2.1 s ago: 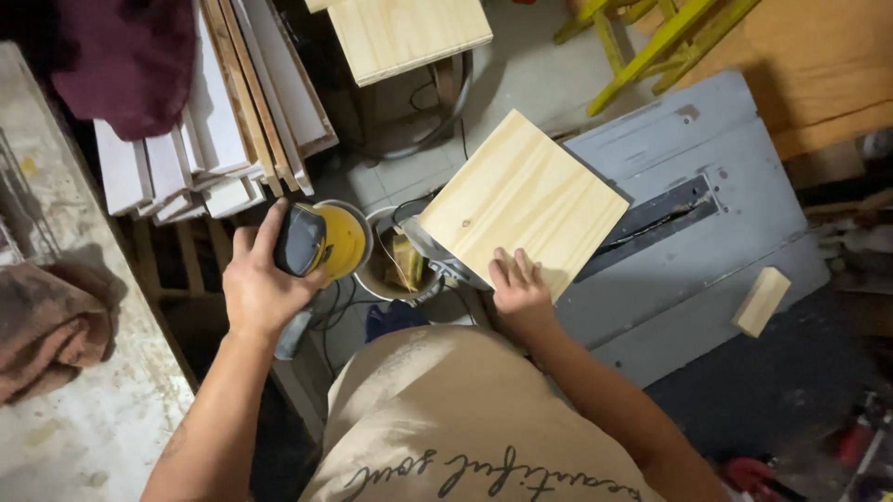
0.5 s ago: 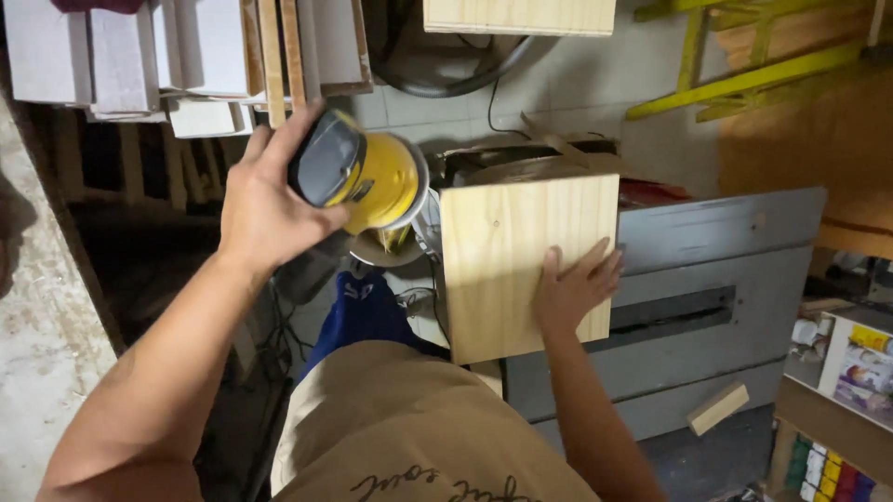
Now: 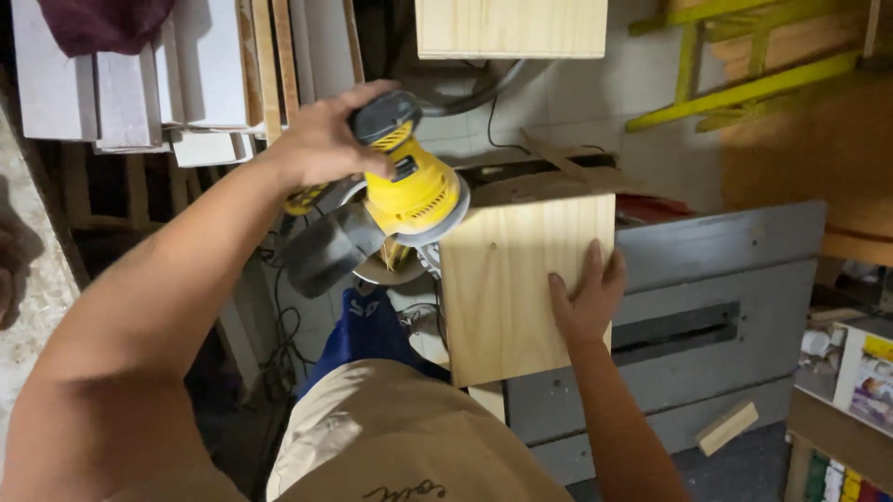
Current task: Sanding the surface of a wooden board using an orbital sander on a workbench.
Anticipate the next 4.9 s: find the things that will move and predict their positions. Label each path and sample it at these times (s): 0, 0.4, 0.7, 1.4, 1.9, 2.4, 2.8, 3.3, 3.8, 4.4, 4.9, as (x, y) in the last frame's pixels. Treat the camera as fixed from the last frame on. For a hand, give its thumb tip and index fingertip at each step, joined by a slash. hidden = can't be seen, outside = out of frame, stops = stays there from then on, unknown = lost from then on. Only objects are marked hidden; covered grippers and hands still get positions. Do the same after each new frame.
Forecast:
yellow and black orbital sander: (405, 181) (434, 169) (467, 176) (560, 165) (565, 165) (559, 167) (571, 165) (466, 188) (584, 161) (439, 196) (562, 167)
left hand: (387, 174)/(399, 88) (437, 145)/(442, 86) (477, 154)/(477, 102) (576, 143)/(576, 102) (577, 140)/(576, 96) (574, 147)/(574, 105) (582, 138)/(583, 100) (472, 160)/(474, 121) (592, 136)/(591, 95) (443, 171)/(440, 128) (569, 146)/(570, 105)
right hand: (556, 276)/(596, 246) (544, 270)/(600, 238) (538, 271)/(598, 236) (537, 278)/(594, 240) (540, 278)/(596, 241) (539, 281)/(596, 242) (544, 281)/(601, 241) stops

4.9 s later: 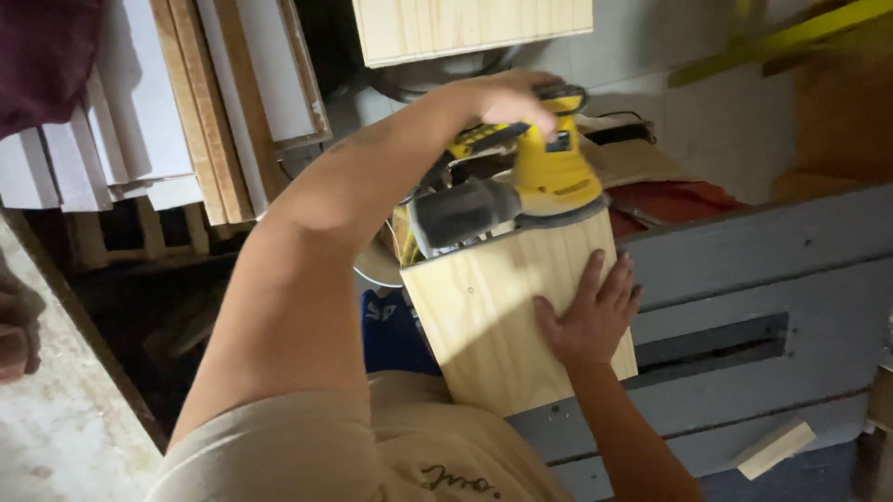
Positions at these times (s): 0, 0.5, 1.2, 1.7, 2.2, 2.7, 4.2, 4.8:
yellow and black orbital sander: (554, 163) (422, 213) (399, 220) (376, 236) (406, 231) (444, 254) (589, 212) (442, 278)
left hand: (557, 141)/(562, 87) (421, 192)/(425, 136) (395, 206)/(399, 137) (366, 226)/(370, 157) (398, 237)/(413, 154) (426, 274)/(463, 189) (568, 235)/(653, 161) (414, 319)/(465, 239)

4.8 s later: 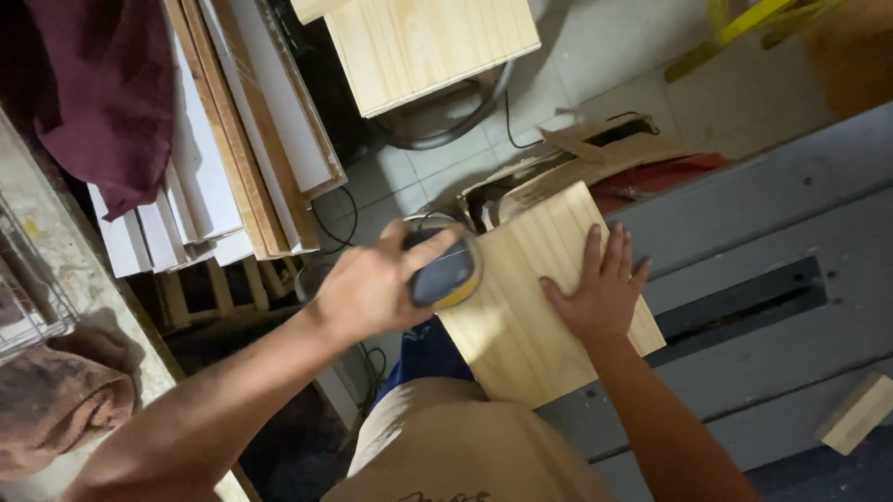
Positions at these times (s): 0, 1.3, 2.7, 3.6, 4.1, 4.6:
yellow and black orbital sander: (441, 269) (532, 159) (594, 184) (474, 215) (488, 186) (431, 213)
left hand: (424, 309)/(454, 231) (519, 143)/(526, 91) (577, 214)/(634, 135) (476, 227)/(488, 147) (478, 176)/(488, 108) (417, 192)/(417, 150)

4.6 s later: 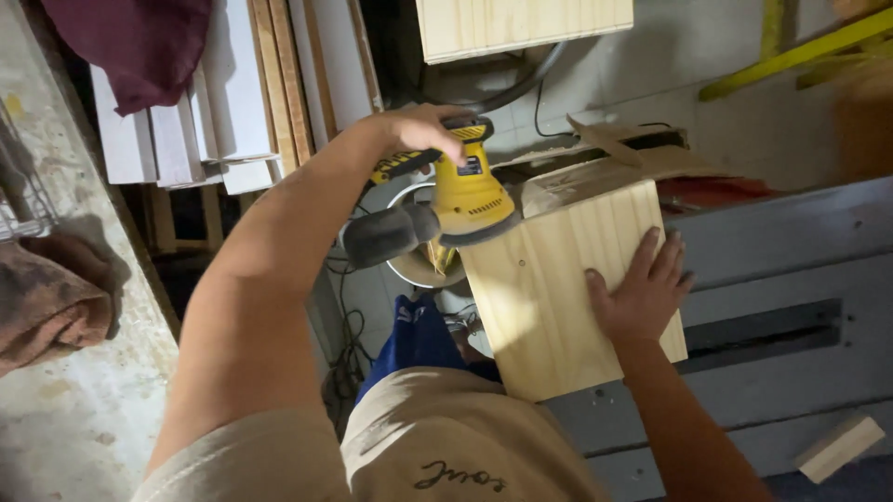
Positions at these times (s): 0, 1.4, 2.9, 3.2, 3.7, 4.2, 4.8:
yellow and black orbital sander: (469, 185) (522, 254) (525, 264) (522, 279) (514, 260) (478, 259) (633, 202)
left hand: (463, 160)/(466, 115) (494, 296)/(558, 234) (486, 295)/(542, 225) (484, 309)/(538, 242) (473, 292)/(529, 221) (443, 292)/(486, 220) (605, 221)/(685, 152)
right hand: (584, 272)/(656, 230) (576, 271)/(644, 227) (578, 261)/(639, 221) (579, 260)/(640, 223) (581, 259)/(644, 224) stops

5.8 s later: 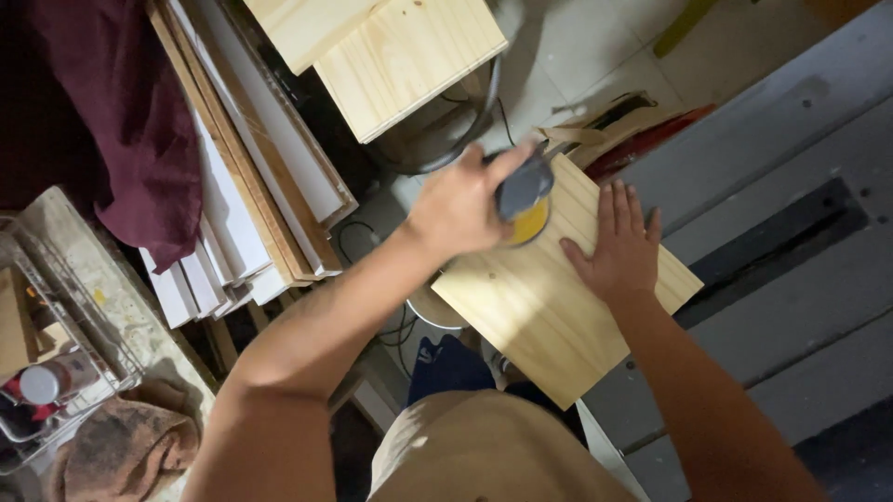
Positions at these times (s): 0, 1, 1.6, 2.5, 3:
yellow and black orbital sander: (519, 198) (516, 142) (381, 254) (380, 301) (434, 284)
square pine board: (565, 282) (563, 277) (558, 276) (576, 271) (583, 273)
left hand: (503, 226)/(530, 143) (499, 119)/(492, 92) (376, 251)/(368, 202) (367, 317)/(329, 251) (430, 321)/(414, 238)
right hand: (561, 243)/(607, 187) (565, 245)/(611, 188) (514, 243)/(520, 186) (623, 187)/(633, 184) (586, 151)/(591, 144)

